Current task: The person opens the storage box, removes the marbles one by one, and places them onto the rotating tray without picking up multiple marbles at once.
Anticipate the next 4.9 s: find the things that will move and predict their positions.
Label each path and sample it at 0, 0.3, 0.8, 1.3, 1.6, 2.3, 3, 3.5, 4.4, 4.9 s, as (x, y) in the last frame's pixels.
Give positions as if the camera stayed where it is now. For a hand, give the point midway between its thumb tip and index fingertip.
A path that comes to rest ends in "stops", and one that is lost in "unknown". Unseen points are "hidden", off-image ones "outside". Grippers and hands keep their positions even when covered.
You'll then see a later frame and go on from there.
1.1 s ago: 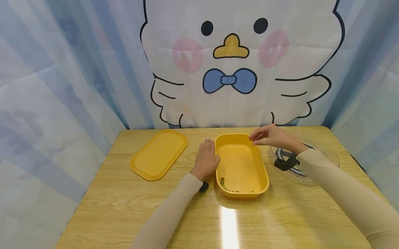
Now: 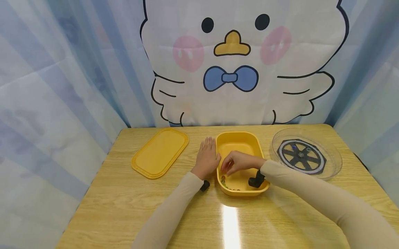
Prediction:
dark green glass marble: (223, 178) (223, 178) (224, 178) (224, 177) (226, 175) (244, 154) (276, 143) (280, 151) (279, 154) (279, 155)
right hand: (225, 173) (224, 177) (224, 179) (224, 178) (226, 173) (243, 155) (275, 142) (281, 151) (280, 155) (280, 156)

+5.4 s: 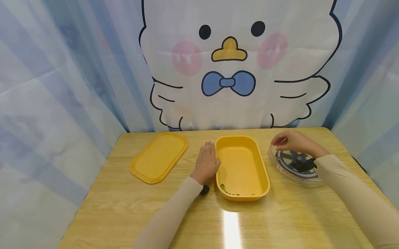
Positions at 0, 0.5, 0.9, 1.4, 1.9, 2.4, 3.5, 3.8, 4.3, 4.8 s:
pale green glass marble: (223, 185) (223, 185) (223, 185) (223, 185) (225, 187) (226, 184) (258, 154) (274, 150) (291, 148) (297, 156)
right hand: (273, 148) (235, 170) (226, 182) (224, 188) (225, 189) (225, 185) (258, 155) (273, 151) (291, 148) (297, 157)

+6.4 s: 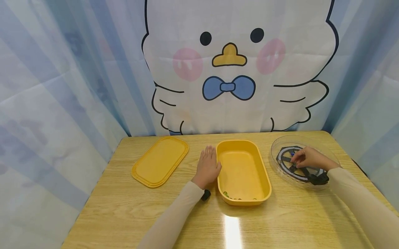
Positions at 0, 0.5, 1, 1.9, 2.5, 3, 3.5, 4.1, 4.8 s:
right hand: (293, 165) (294, 159) (275, 151) (234, 175) (227, 189) (226, 193) (226, 194) stops

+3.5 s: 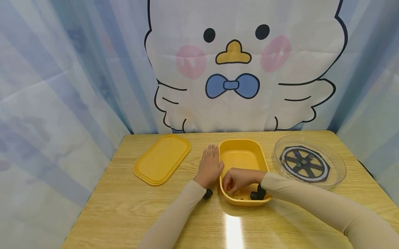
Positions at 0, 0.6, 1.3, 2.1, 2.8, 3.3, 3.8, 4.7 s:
yellow glass marble: (229, 192) (229, 193) (230, 192) (236, 178) (259, 160) (281, 151) (294, 148) (290, 150)
right hand: (228, 194) (230, 197) (231, 195) (234, 179) (257, 162) (279, 152) (292, 149) (289, 149)

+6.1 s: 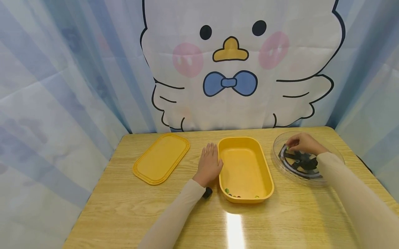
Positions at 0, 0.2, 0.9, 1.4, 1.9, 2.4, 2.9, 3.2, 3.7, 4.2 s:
bright green glass marble: (227, 190) (227, 190) (227, 190) (227, 190) (227, 190) (229, 193) (231, 192) (231, 189) (232, 176) (242, 160)
right hand: (287, 148) (287, 142) (243, 159) (229, 180) (227, 191) (230, 194) (231, 194) (230, 190) (231, 178) (242, 162)

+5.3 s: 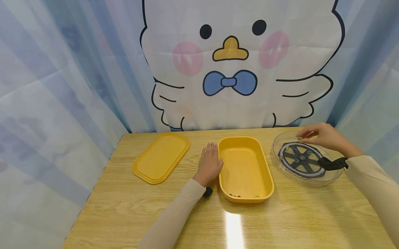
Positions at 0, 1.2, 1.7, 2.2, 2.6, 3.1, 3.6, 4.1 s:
bright green glass marble: (299, 138) (300, 146) (301, 147) (298, 154) stops
right hand: (298, 139) (298, 144) (299, 145) (301, 141) (295, 132) (269, 140) (247, 168) (241, 187)

